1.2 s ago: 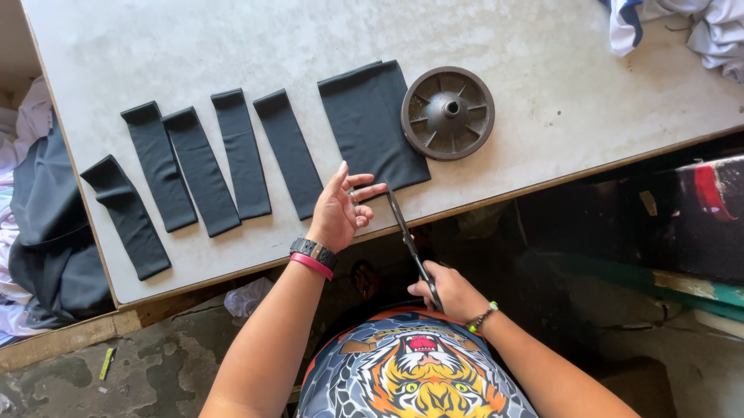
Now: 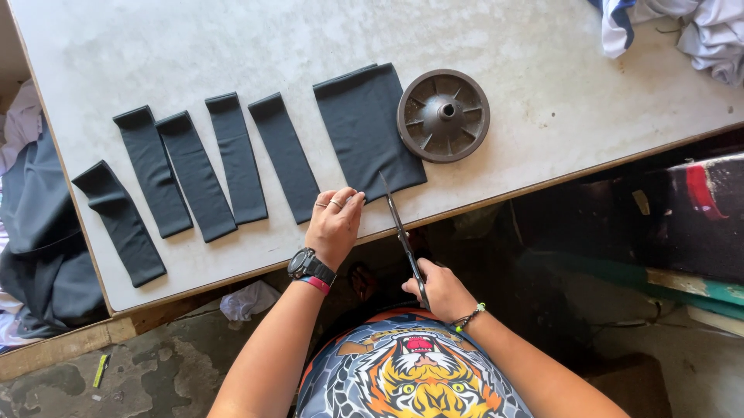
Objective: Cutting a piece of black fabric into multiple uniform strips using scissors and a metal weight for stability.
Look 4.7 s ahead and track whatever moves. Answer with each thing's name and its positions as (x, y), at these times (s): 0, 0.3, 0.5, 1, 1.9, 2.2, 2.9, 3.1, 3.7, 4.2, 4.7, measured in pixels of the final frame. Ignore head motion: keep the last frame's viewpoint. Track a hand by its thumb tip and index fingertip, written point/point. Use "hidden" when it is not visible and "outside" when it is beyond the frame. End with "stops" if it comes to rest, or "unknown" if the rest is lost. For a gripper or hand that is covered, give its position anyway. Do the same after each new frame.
black-handled scissors: (403, 237) (403, 235) (405, 237) (406, 239) (394, 209) (387, 192) (381, 173) (380, 172) (374, 154) (369, 139) (364, 127)
right hand: (406, 285)/(416, 289) (408, 282)/(417, 289) (407, 284)/(418, 292) (412, 293)/(422, 297) (397, 256)/(406, 264) (390, 242)/(398, 247) (383, 220)/(392, 226) (385, 218)/(391, 225) (379, 202)/(384, 207) (374, 184)/(379, 190) (366, 174)/(375, 181)

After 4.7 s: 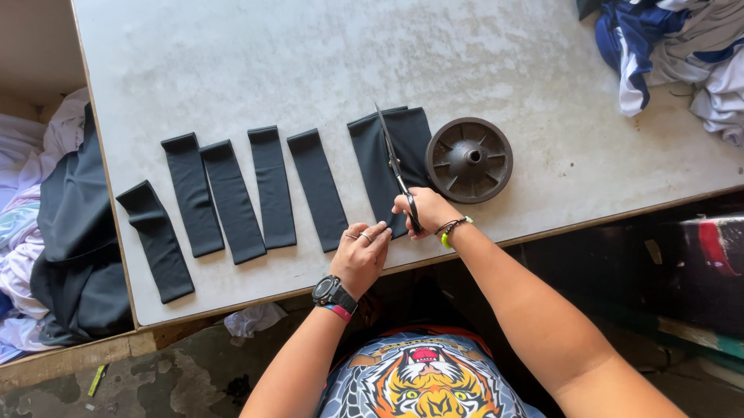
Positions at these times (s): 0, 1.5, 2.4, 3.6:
black-handled scissors: (395, 165) (494, 126) (481, 201) (448, 169)
round metal weight: (468, 160) (489, 155) (515, 148) (515, 148)
folded black fabric piece: (405, 160) (418, 169) hidden hidden
black fabric strip: (157, 242) (157, 242) (157, 242) (215, 216)
black fabric strip: (193, 195) (193, 195) (193, 195) (225, 175)
black fabric strip: (234, 202) (234, 202) (234, 202) (254, 186)
black fabric strip: (374, 174) (352, 194) stops
left hand: (387, 239)/(390, 233) (416, 224)/(422, 216) outside (276, 189)/(228, 193)
right hand: (393, 208)/(401, 215) (488, 164)/(507, 154) (520, 254)/(495, 267) (395, 197)/(401, 175)

